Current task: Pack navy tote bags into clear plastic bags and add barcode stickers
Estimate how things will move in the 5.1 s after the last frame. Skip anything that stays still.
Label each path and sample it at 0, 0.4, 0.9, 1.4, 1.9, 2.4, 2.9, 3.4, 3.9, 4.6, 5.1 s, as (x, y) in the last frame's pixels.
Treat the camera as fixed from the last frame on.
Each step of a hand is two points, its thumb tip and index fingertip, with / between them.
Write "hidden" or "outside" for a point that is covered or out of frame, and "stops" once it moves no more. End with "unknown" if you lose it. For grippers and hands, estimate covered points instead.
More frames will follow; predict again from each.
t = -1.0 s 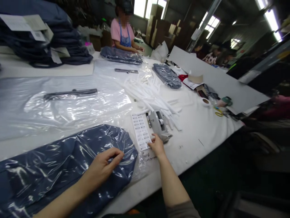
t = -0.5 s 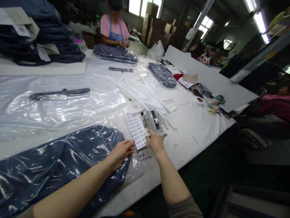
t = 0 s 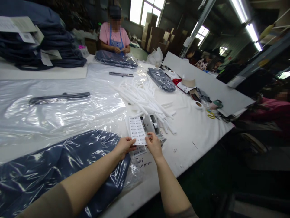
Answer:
white barcode sticker sheets: (137, 130) (137, 132) (138, 137) (139, 140) (135, 136) (135, 135) (139, 135) (137, 132) (138, 131) (137, 139) (141, 141)
left hand: (139, 138)/(136, 140) (138, 137)/(133, 142) (135, 137)/(132, 139) (129, 119)/(127, 120) (123, 119)/(124, 118) unknown
right hand: (147, 137)/(146, 135) (146, 139)/(147, 137) (147, 147)/(148, 142) (149, 154)/(149, 148) (144, 146)/(143, 142) (144, 145)/(146, 140) (146, 140)/(147, 135) (146, 147)/(145, 145) (146, 141)/(146, 141) (154, 146)/(149, 146) (148, 141)/(147, 138)

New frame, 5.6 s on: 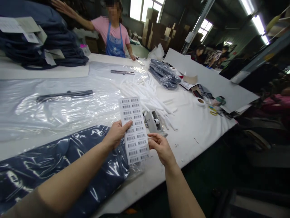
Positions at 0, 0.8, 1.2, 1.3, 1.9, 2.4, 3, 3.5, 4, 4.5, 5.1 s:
white barcode sticker sheets: (135, 130) (134, 138) (140, 144) (141, 142) (141, 132) (142, 135) (141, 131) (139, 129) (139, 129) (136, 130) (136, 130)
small barcode sticker: hidden hidden hidden hidden hidden hidden hidden hidden hidden (152, 145) (26, 188)
left hand: (132, 123)/(134, 122) (123, 128)/(129, 128) (129, 132)/(138, 134) (130, 132)/(138, 134) (134, 123)/(138, 125) (135, 127)/(127, 123) (142, 142)/(144, 141) (143, 138)/(145, 137) (141, 136)/(142, 135) (142, 166)/(143, 153) outside
right hand: (147, 142)/(148, 137) (146, 147)/(149, 142) (151, 149)/(153, 144) (151, 146)/(153, 142) (148, 138)/(150, 136) (151, 139)/(153, 136) (150, 148)/(150, 142) (147, 146)/(146, 142) (149, 143)/(146, 144) (154, 147)/(155, 145) (27, 185)/(32, 172)

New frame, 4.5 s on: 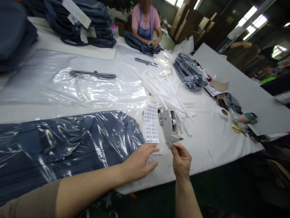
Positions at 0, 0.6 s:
small barcode sticker: (169, 145) (61, 147)
left hand: (157, 163)/(160, 150) (36, 181)/(44, 171)
right hand: (172, 148)/(173, 146) (62, 145)/(66, 136)

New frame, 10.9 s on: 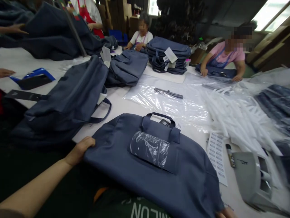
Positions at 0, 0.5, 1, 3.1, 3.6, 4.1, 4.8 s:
navy tote bag: (154, 163) (153, 150) (157, 160) hidden hidden (172, 162) (172, 162)
black and white hang tags: hidden hidden hidden (174, 125) (178, 126) (178, 128) (185, 127)
left hand: (94, 145)/(95, 147) (95, 142)/(92, 140) (88, 146)/(85, 152) unknown

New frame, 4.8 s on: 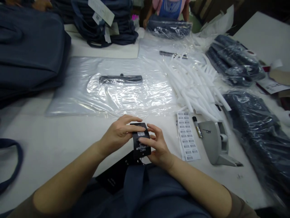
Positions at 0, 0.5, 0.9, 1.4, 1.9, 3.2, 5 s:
navy tote bag: (145, 197) (145, 197) (145, 197) (145, 197) (145, 197) (145, 197) (123, 210)
black and white hang tags: (141, 142) (154, 144) (155, 147) (151, 146) (150, 146) (151, 148) (146, 174)
left hand: (136, 129)/(146, 131) (140, 163)/(151, 150) (144, 159)/(144, 154) (143, 151)/(142, 150) (142, 156)/(142, 152) (149, 148)/(144, 147) unknown
right hand: (144, 147)/(142, 139) (157, 140)/(153, 136) (159, 140)/(156, 137) (155, 146)/(148, 133) (156, 144)/(154, 149) (148, 142)/(148, 127) (149, 174)/(140, 176)

